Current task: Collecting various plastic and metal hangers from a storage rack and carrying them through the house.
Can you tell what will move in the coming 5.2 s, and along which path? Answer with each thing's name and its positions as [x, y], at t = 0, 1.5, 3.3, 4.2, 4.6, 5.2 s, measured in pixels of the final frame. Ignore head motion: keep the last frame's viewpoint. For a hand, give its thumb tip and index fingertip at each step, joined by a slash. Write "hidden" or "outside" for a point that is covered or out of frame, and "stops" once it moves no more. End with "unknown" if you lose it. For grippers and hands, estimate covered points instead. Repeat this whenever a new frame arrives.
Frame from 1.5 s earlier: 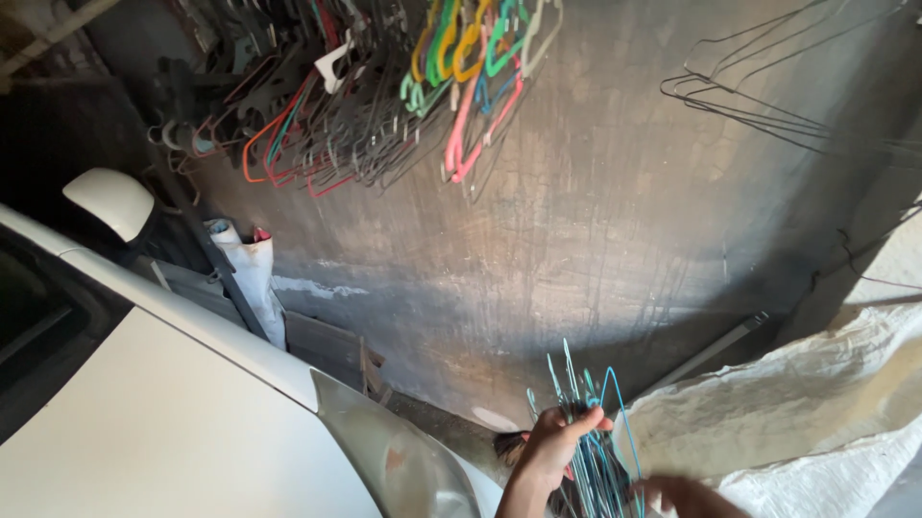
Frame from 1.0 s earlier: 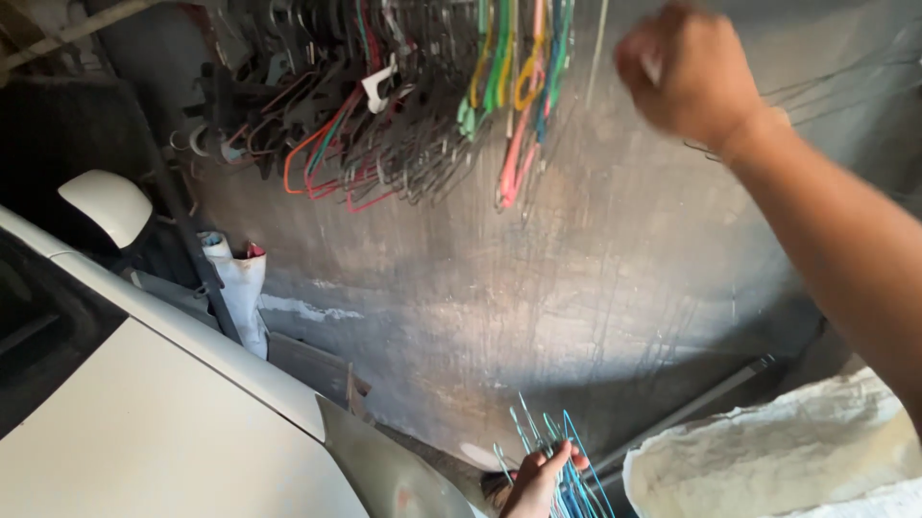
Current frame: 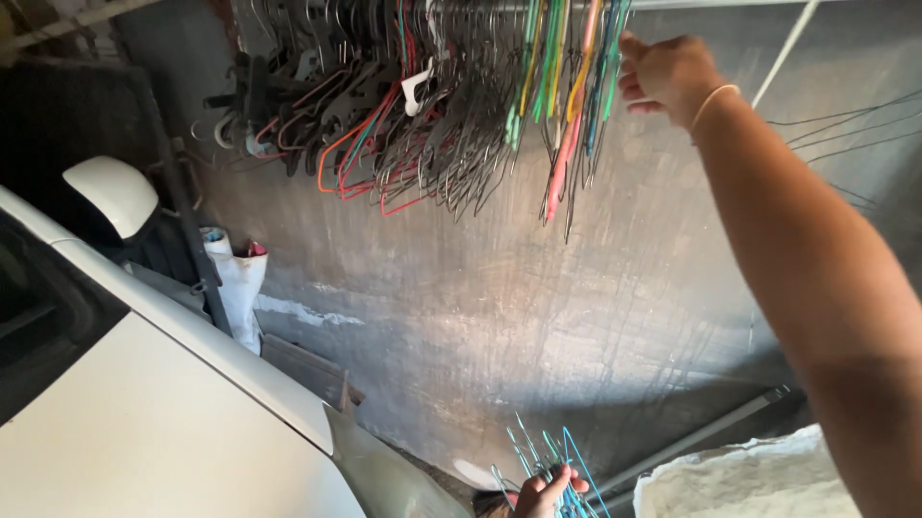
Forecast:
bundle of teal wire hangers: [559, 486] [549, 483] [547, 470] outside outside outside
green plastic hanger: [611, 69] [739, 83] [761, 214] outside outside outside
left hand: [568, 466]/[575, 471] [565, 467]/[573, 472] [587, 470]/[587, 475] outside/[666, 512] [667, 517]/outside outside/[651, 511]
right hand: [623, 39]/[624, 72] [719, 74]/[722, 81] [744, 156]/[756, 159] outside/[674, 515] outside outside

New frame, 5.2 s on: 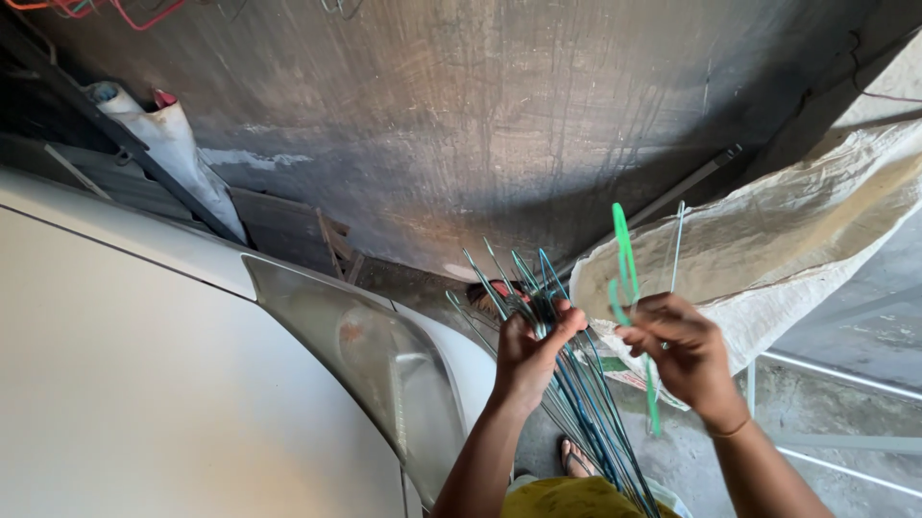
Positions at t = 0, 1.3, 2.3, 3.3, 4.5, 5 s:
bundle of teal wire hangers: [562, 353] [567, 360] [545, 348] [549, 377] [602, 380] [598, 375]
green plastic hanger: [634, 309] [590, 325] [648, 255] hidden hidden hidden
left hand: [575, 318]/[569, 310] [579, 321]/[567, 309] [530, 286]/[531, 287] [578, 419]/[569, 396] [657, 407]/[647, 394] [635, 389]/[631, 386]
right hand: [625, 336]/[620, 316] [662, 320]/[661, 292] [701, 275]/[708, 268] unknown

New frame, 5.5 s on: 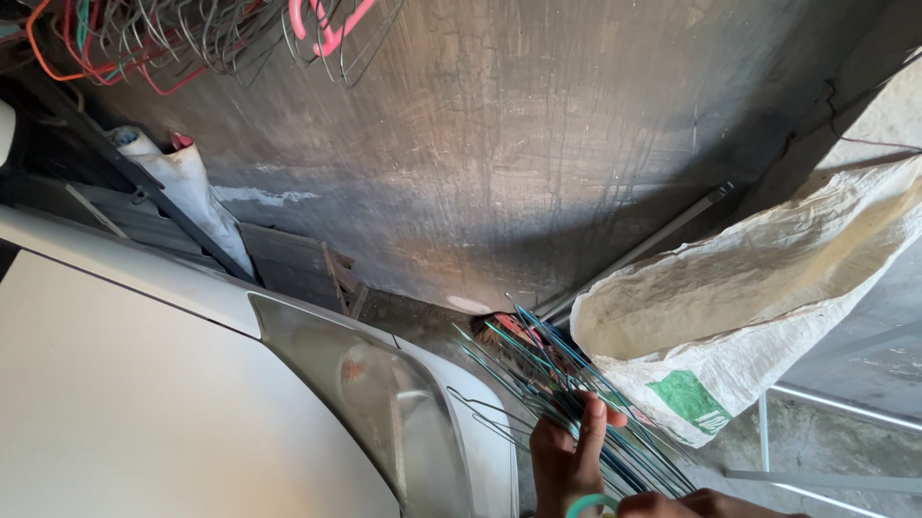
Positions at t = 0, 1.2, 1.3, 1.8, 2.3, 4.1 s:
bundle of teal wire hangers: [576, 400] [567, 365] [551, 354] [538, 346] [514, 332] hidden
green plastic hanger: hidden [631, 378] [612, 355] [583, 322] [545, 311] hidden
left hand: [596, 400]/[597, 400] [585, 361]/[585, 358] [584, 357]/[581, 352] [567, 341]/[566, 337] [565, 330]/[565, 329] unknown

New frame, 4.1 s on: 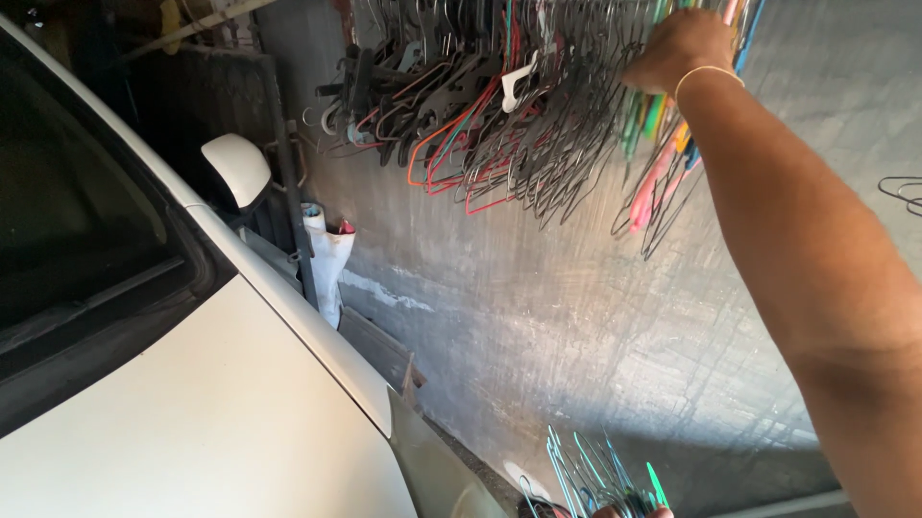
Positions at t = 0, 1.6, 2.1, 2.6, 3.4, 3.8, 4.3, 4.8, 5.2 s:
bundle of teal wire hangers: hidden [631, 517] [636, 512] [642, 506] outside outside outside outside outside
green plastic hanger: hidden outside outside [700, 509] hidden hidden hidden outside outside
bunch of green and yellow hangers: [648, 101] [819, 109] [809, 92] [874, 109] outside outside outside outside outside
pale pink plastic hanger: hidden outside outside hidden hidden hidden hidden hidden [848, 94]
right hand: [638, 75]/[667, 63] [793, 88]/[815, 67] [781, 95]/[804, 95] [847, 78]/[853, 92] outside outside outside [908, 124]/[921, 98] [897, 80]/[910, 72]

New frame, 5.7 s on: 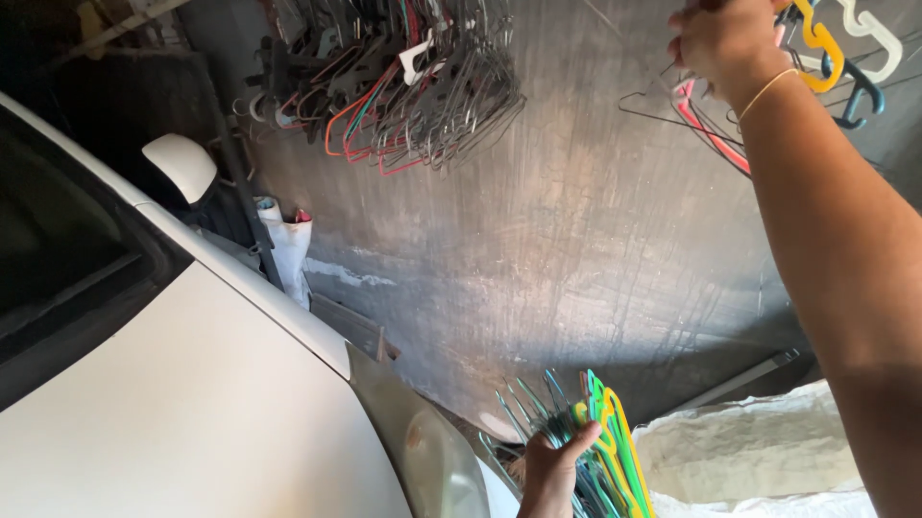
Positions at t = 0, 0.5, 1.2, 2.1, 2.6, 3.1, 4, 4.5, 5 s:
bundle of teal wire hangers: [555, 429] [567, 406] [563, 407] [538, 436] [549, 429] [557, 428] [579, 391] [563, 392] [549, 410]
white plastic hanger: [867, 36] [867, 36] [867, 36] [740, 49] [757, 44] [808, 23] [655, 399] [648, 380] [640, 412]
green plastic hanger: [596, 406] [592, 379] [600, 381] [581, 410] [589, 405] [600, 400] [595, 349] [581, 348] [582, 373]
bunch of green and yellow hangers: [617, 453] [624, 437] [622, 417] [600, 447] [611, 440] [622, 440] [646, 431] [619, 431] [607, 448]
pale pink plastic hanger: [694, 79] [648, 311] [649, 419] [628, 443] [637, 436] [647, 439] hidden hidden [623, 404]
small blue plastic hanger: [856, 94] [856, 94] [856, 94] [739, 78] [761, 53] [827, 54] [709, 491] [660, 411] [650, 439]
left hand: [596, 427]/[595, 415] [581, 380]/[579, 364] [607, 420]/[594, 401] [579, 443]/[573, 429] [590, 436]/[584, 424] [597, 433]/[586, 417] [630, 393]/[620, 382] [600, 393]/[588, 379] [583, 415]/[577, 401]
right hand: [678, 35]/[674, 32] [678, 392]/[654, 338] [855, 368]/[816, 374] [722, 5]/[729, 3] outside outside [649, 414]/[633, 390] [630, 417]/[614, 388] [722, 18]/[734, 21]

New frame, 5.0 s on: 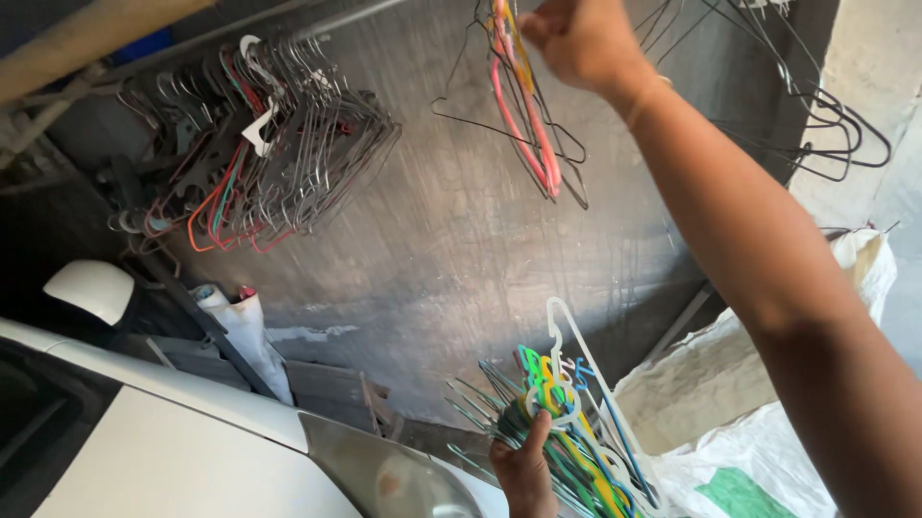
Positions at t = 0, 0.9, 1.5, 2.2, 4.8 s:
white plastic hanger: [591, 396] [577, 388] [579, 391] [597, 394] [574, 384]
bunch of green and yellow hangers: [573, 439] [562, 436] [563, 443] [580, 447] [558, 422]
dark wire hanger: [568, 158] [591, 133] [593, 134] [633, 112] [625, 67]
right hand: [530, 18]/[542, 18] [500, 56]/[542, 50] [575, 38]/[581, 34] [581, 14]/[586, 15] outside

